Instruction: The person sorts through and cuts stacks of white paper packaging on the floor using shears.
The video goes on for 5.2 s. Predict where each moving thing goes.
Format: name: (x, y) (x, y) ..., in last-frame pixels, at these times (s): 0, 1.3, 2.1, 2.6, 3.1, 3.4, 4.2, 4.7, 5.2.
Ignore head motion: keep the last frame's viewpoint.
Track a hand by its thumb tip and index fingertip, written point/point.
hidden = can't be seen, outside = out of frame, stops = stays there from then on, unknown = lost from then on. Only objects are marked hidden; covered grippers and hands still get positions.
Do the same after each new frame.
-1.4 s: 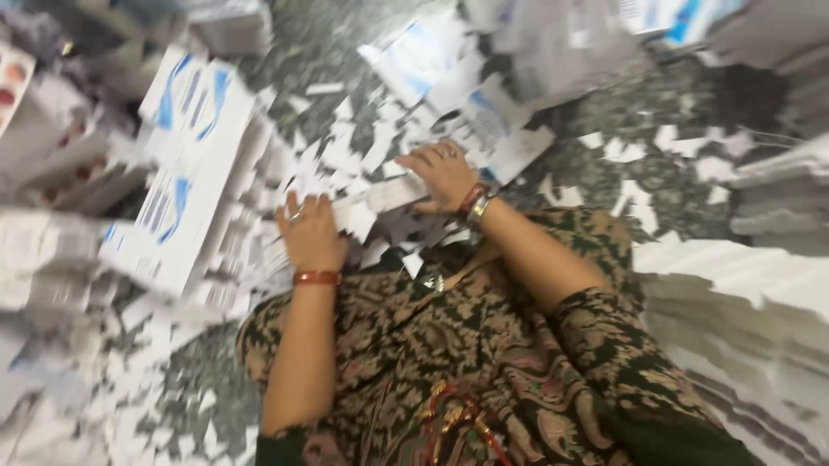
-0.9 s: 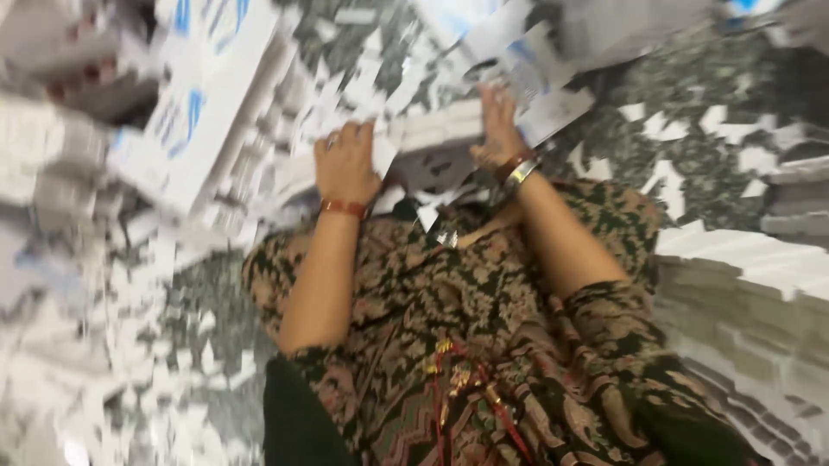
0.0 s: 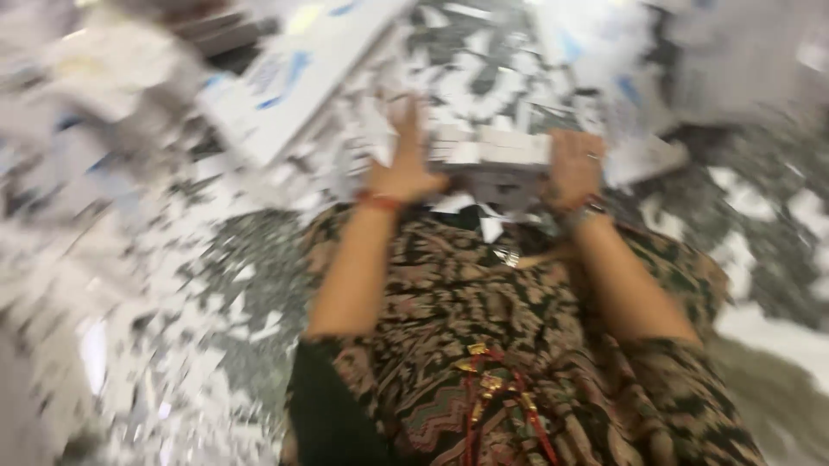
thick stack of white carton blanks: (460, 149) (464, 157) (458, 165) (455, 163) (448, 156) (455, 162) stops
left hand: (446, 163)/(422, 96) (468, 162)/(455, 125) (469, 180)/(470, 140) (462, 171)/(464, 114) (456, 166)/(453, 127) (464, 169)/(462, 138) (468, 186)/(461, 148) (456, 187)/(454, 152) (457, 170)/(461, 140)
right hand: (540, 178)/(553, 132) (511, 178)/(526, 127) (515, 237)/(508, 223) (507, 236)/(489, 211) (529, 297)/(512, 282) (546, 308)/(539, 294) (598, 238)/(595, 211) (602, 204)/(607, 205) (432, 211)/(426, 204)

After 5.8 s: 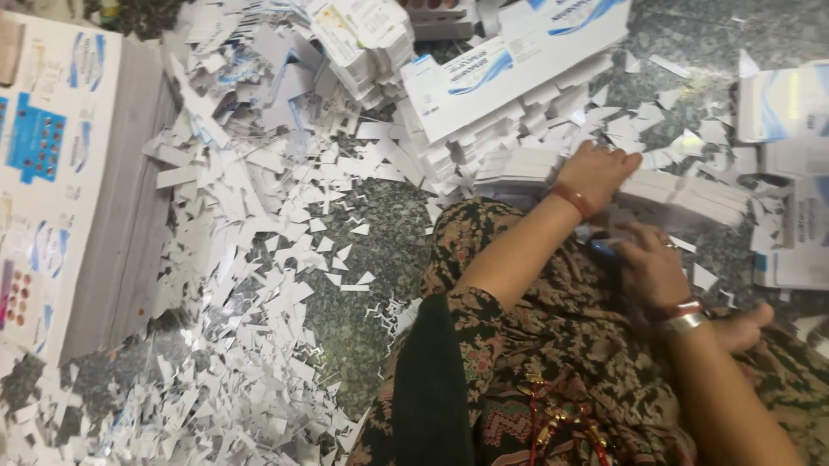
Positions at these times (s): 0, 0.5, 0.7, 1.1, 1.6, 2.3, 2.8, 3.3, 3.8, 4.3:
thick stack of white carton blanks: (611, 188) (609, 202) (614, 203) (579, 198) (586, 192) (593, 203) (575, 193) (589, 192) (574, 197) (578, 194)
blue-handled shears: (604, 247) outside outside (710, 182) (698, 160) (704, 173) (759, 199) outside (667, 259) hidden
left hand: (617, 172)/(634, 161) (603, 219)/(626, 184) (605, 222)/(623, 188) (580, 211)/(599, 178) (541, 51)/outside (627, 220)/(659, 142) (621, 213)/(639, 176) (631, 209)/(647, 198) (615, 209)/(631, 194) (623, 205)/(641, 191)
right hand: (627, 263)/(610, 242) outside (823, 328)/outside (679, 209)/(694, 197) (682, 188)/(692, 193) (687, 199)/(699, 194) (724, 201)/(718, 197) (753, 281)/(782, 280) (664, 259)/(685, 260) (683, 220)/(680, 245)

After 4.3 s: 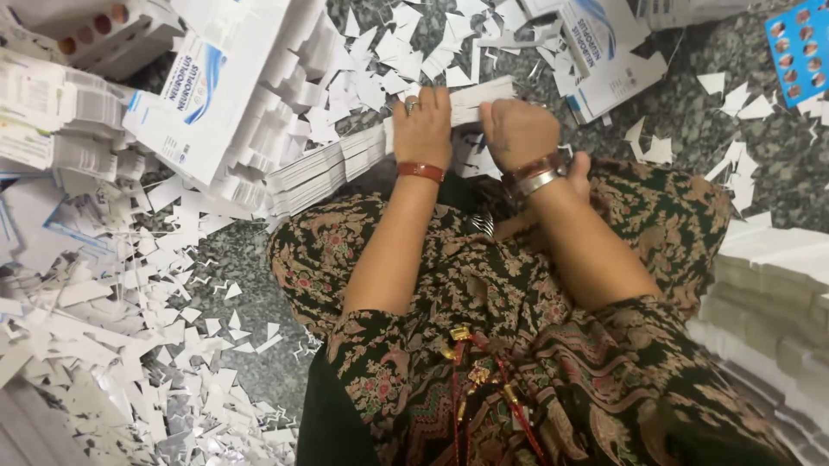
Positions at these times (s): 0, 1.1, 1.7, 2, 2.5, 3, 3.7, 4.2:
thick stack of white carton blanks: (389, 140) (389, 106) (389, 111) (397, 128) (406, 142) (403, 142) (395, 144) (395, 142)
blue-handled shears: hidden hidden (600, 26) (630, 124) (583, 117) (535, 158) (595, 125) (538, 153)
left hand: (435, 122)/(438, 101) (430, 87)/(430, 68) (433, 94)/(435, 66) (451, 104)/(451, 84) (455, 111)/(456, 98) (453, 114)/(455, 105) (445, 116)/(448, 105) (446, 126)/(453, 109)
right hand: (488, 108)/(502, 129) (492, 95)/(521, 59) (609, 37)/(601, 38) (613, 149)/(615, 97) (574, 170)/(555, 141) (546, 203)/(555, 191) (580, 157)/(566, 133) (553, 166)/(550, 176)

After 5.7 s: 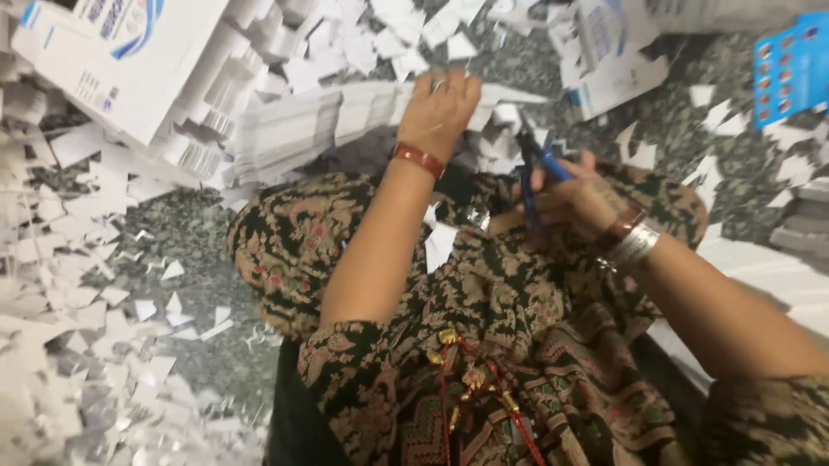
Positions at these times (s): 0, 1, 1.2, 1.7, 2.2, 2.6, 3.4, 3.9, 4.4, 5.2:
thick stack of white carton blanks: (386, 110) (409, 109) (403, 103) (388, 102) (395, 89) (395, 84) (561, 48) outside outside outside
blue-handled shears: (535, 158) (545, 192) (493, 282) hidden hidden hidden hidden hidden (487, 88) (487, 88)
left hand: (458, 92)/(463, 80) (452, 91)/(461, 70) (450, 105)/(456, 68) (435, 91)/(445, 52) (355, 95)/(349, 62) (343, 95)/(333, 52) (404, 92)/(341, 28) unknown
right hand: (539, 213)/(526, 202) (547, 225)/(538, 227) (526, 290)/(502, 272) (475, 101)/(468, 44) (466, 96)/(456, 28) (487, 100)/(509, 19) (557, 97)/(556, 32) (782, 188)/(730, 138) outside outside/(813, 35)

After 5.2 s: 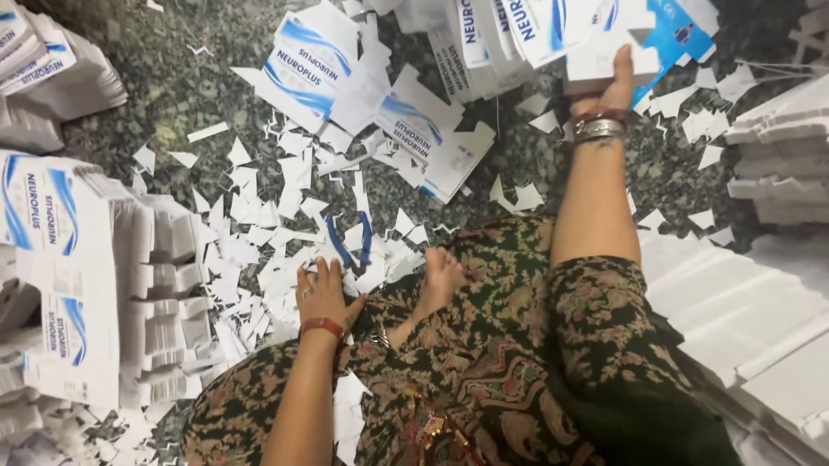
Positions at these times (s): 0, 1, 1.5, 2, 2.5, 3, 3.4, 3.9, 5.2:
thick stack of white carton blanks: (589, 32) (586, 73) (586, 73) (586, 73) (586, 73) (586, 73) (586, 73) (586, 73) hidden
thin stack of Neuroplus carton blanks: (376, 104) (380, 112) (376, 129) (311, 277) (307, 236) (306, 248) (300, 253) (296, 260) (602, 21)
left hand: (365, 297)/(333, 258) (339, 271)/(323, 252) (341, 271)/(318, 247) (250, 317)/(201, 291) (247, 296)/(202, 281) (244, 301)/(204, 287) (242, 300)/(201, 288) (250, 300)/(213, 292) (364, 293)/(336, 260)
right hand: (629, 49)/(610, 37) (443, 164)/(477, 112) (428, 176)/(428, 149) (384, 218)/(374, 213) (416, 175)/(393, 132) (399, 188)/(393, 151) (393, 195)/(386, 157) (397, 197)/(389, 162) (598, 68)/(590, 53)

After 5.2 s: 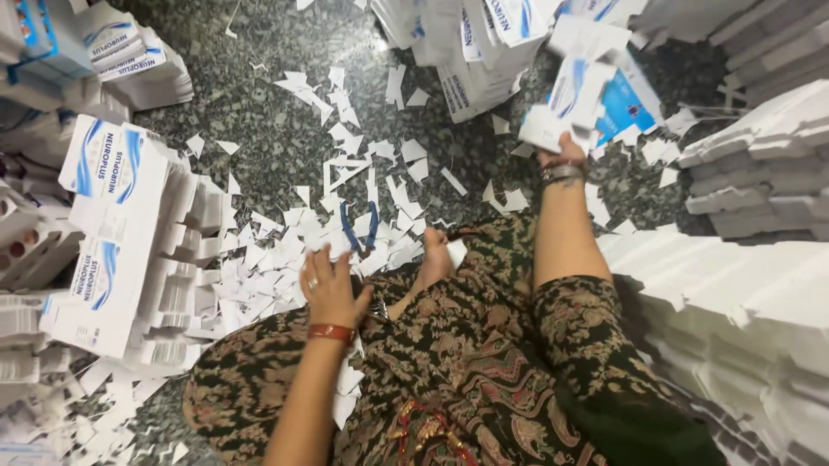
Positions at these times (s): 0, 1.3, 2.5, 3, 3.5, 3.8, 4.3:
blue-handled shears: (360, 229) (360, 229) (360, 229) (373, 243) (384, 194) (386, 238) (386, 238)
thin stack of Neuroplus carton blanks: (574, 78) hidden (592, 92) stops
left hand: (368, 285)/(346, 252) outside/(24, 454) (386, 313)/(353, 282) (387, 317)/(371, 285) (370, 277)/(365, 269) (389, 282)/(393, 256) (361, 306)/(362, 264)

